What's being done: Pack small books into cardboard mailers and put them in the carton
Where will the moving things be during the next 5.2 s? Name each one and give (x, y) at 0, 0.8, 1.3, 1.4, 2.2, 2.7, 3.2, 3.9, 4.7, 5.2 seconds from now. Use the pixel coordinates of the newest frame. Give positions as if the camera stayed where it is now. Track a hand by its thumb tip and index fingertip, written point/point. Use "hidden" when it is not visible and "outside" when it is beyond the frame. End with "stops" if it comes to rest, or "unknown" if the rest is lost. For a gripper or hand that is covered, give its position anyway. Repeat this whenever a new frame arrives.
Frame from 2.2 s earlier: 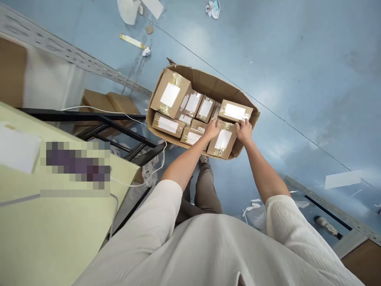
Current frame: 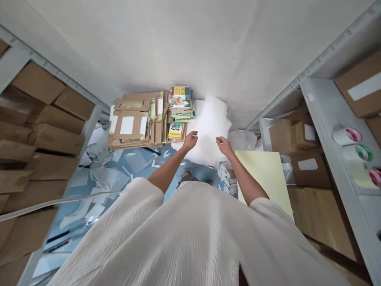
small yellow and green book: (176, 130) (174, 130) (180, 131) (184, 132) (245, 198) (272, 207) (266, 199) (268, 200) (270, 194) (269, 194)
left hand: (196, 137)/(198, 133) (172, 135)/(174, 130) (176, 135)/(180, 131) (180, 133)/(183, 129) (244, 186)/(244, 189) (258, 195)/(260, 196) (252, 191)/(255, 194) (251, 195)/(255, 198) (259, 187)/(261, 188) (251, 190)/(255, 191)
right hand: (216, 140)/(214, 140) (182, 135)/(180, 135) (187, 136)/(188, 133) (191, 137)/(191, 134) (250, 196)/(247, 189) (264, 216)/(265, 213) (256, 206)/(255, 206) (258, 201)/(254, 202) (257, 199)/(256, 197) (255, 200)/(255, 198)

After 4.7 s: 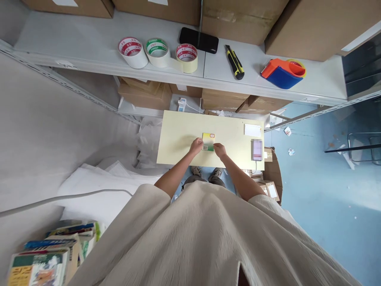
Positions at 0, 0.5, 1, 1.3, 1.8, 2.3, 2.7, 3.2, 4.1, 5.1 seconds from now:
small yellow and green book: (208, 141) (208, 142) (212, 142) (205, 141) (196, 140) (187, 131) (175, 122) stops
orange and blue tape dispenser: (283, 74) (283, 74) (283, 74) (283, 74) (283, 74) (283, 74) (283, 74) (283, 74) (283, 74) (263, 113)
left hand: (203, 143)/(204, 140) (205, 150)/(207, 145) (210, 148)/(210, 145) (195, 141)/(197, 136) (191, 149)/(195, 144) (187, 153)/(189, 140) (178, 152)/(178, 132) (180, 151)/(177, 131) (208, 132)/(207, 115) (229, 144)/(230, 134)
right hand: (214, 146)/(212, 146) (214, 147)/(213, 145) (212, 144)/(214, 143) (209, 142)/(208, 143) (203, 149)/(200, 145) (196, 150)/(192, 140) (185, 143)/(179, 131) (187, 143)/(181, 130) (252, 113)/(256, 98) (263, 127)/(263, 120)

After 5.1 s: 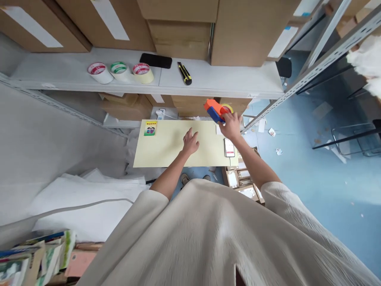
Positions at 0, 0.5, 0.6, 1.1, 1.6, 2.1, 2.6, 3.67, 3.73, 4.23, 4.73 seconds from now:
orange and blue tape dispenser: (217, 111) (216, 144) (216, 145) (215, 143) (219, 147) stops
white foam wrap sheet: hidden hidden hidden hidden hidden (88, 209) (92, 212) (131, 177) (134, 173) (166, 156) (169, 153)
left hand: (198, 143)/(198, 134) (193, 151)/(194, 144) (191, 150)/(192, 144) (189, 150)/(189, 144) (167, 172)/(164, 164) (135, 202)/(132, 194) (121, 219)/(116, 209) (143, 184)/(145, 176) (147, 181)/(148, 173) (169, 166)/(167, 160) (171, 162)/(167, 153)
right hand: (219, 123)/(220, 117) (212, 150)/(214, 148) (212, 151)/(214, 149) (212, 144)/(213, 142) (180, 159)/(179, 159) (148, 186)/(148, 187) (131, 204)/(130, 204) (158, 167)/(162, 167) (163, 165)/(166, 165) (189, 149)/(192, 150) (193, 147)/(194, 148)

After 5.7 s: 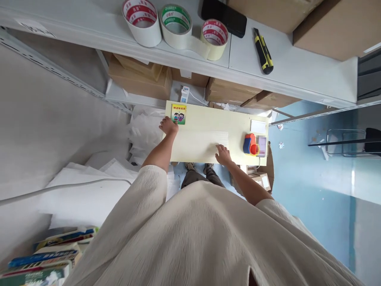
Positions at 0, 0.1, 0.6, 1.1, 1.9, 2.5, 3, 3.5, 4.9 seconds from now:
small yellow and green book: (178, 114) (178, 113) (202, 130) (205, 142) (209, 143) (207, 143) (209, 142) stops
white foam wrap sheet: (199, 146) (199, 146) (199, 146) (199, 146) (203, 146) (203, 143) (208, 142) stops
left hand: (175, 122)/(169, 120) (176, 122)/(170, 121) (196, 136)/(195, 136) (201, 150)/(200, 150) (205, 153)/(202, 148) (202, 154)/(206, 143) (201, 153)/(206, 144) (210, 147)/(208, 139) (205, 147)/(203, 142)
right hand: (216, 154)/(215, 146) (216, 155)/(215, 146) (218, 153)/(215, 147) (221, 151)/(226, 147) (223, 151)/(228, 143) (208, 149)/(208, 143) (207, 150)/(206, 145) (212, 146)/(216, 146) (214, 145)/(214, 142)

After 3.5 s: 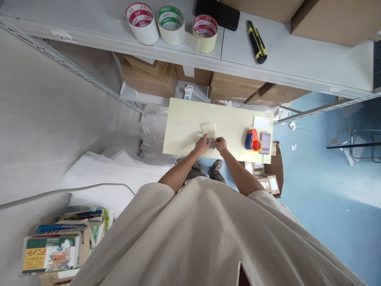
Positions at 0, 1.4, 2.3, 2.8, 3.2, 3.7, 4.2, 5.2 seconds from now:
small yellow and green book: (208, 137) (209, 135) (200, 136) (197, 131) (183, 116) stops
white foam wrap sheet: (208, 135) (209, 134) (200, 135) (197, 130) (182, 116) stops
left hand: (210, 141)/(208, 135) (205, 142)/(204, 137) (191, 138)/(188, 133) (193, 137)/(192, 133) (179, 123)/(176, 117) (174, 127)/(173, 120) (178, 152)/(176, 144) (144, 262)/(136, 259)
right hand: (212, 141)/(216, 141) (214, 140)/(215, 138) (206, 141)/(206, 139) (201, 137)/(201, 134) (187, 124)/(188, 120) (192, 127)/(192, 126) (201, 149)/(200, 147) (155, 241)/(153, 237)

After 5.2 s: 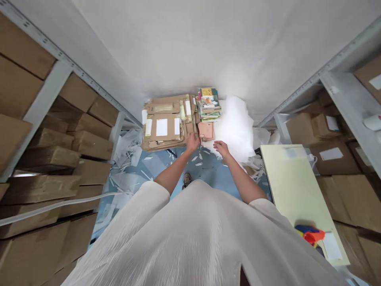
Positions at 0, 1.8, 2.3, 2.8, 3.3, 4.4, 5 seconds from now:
flat cardboard mailer with white label: (163, 127) (162, 123) (159, 114) (173, 107) (190, 105) (296, 180) (312, 190)
left hand: (197, 139)/(198, 134) (152, 125)/(147, 127) (154, 124)/(150, 125) (150, 106)/(151, 112) (166, 108)/(161, 107) (279, 162)/(281, 157) (306, 174)/(306, 167)
right hand: (213, 144)/(214, 143) (166, 134)/(165, 127) (165, 132)/(163, 128) (184, 115)/(192, 107) (203, 108)/(213, 103) (321, 203)/(318, 201) (342, 210)/(339, 219)

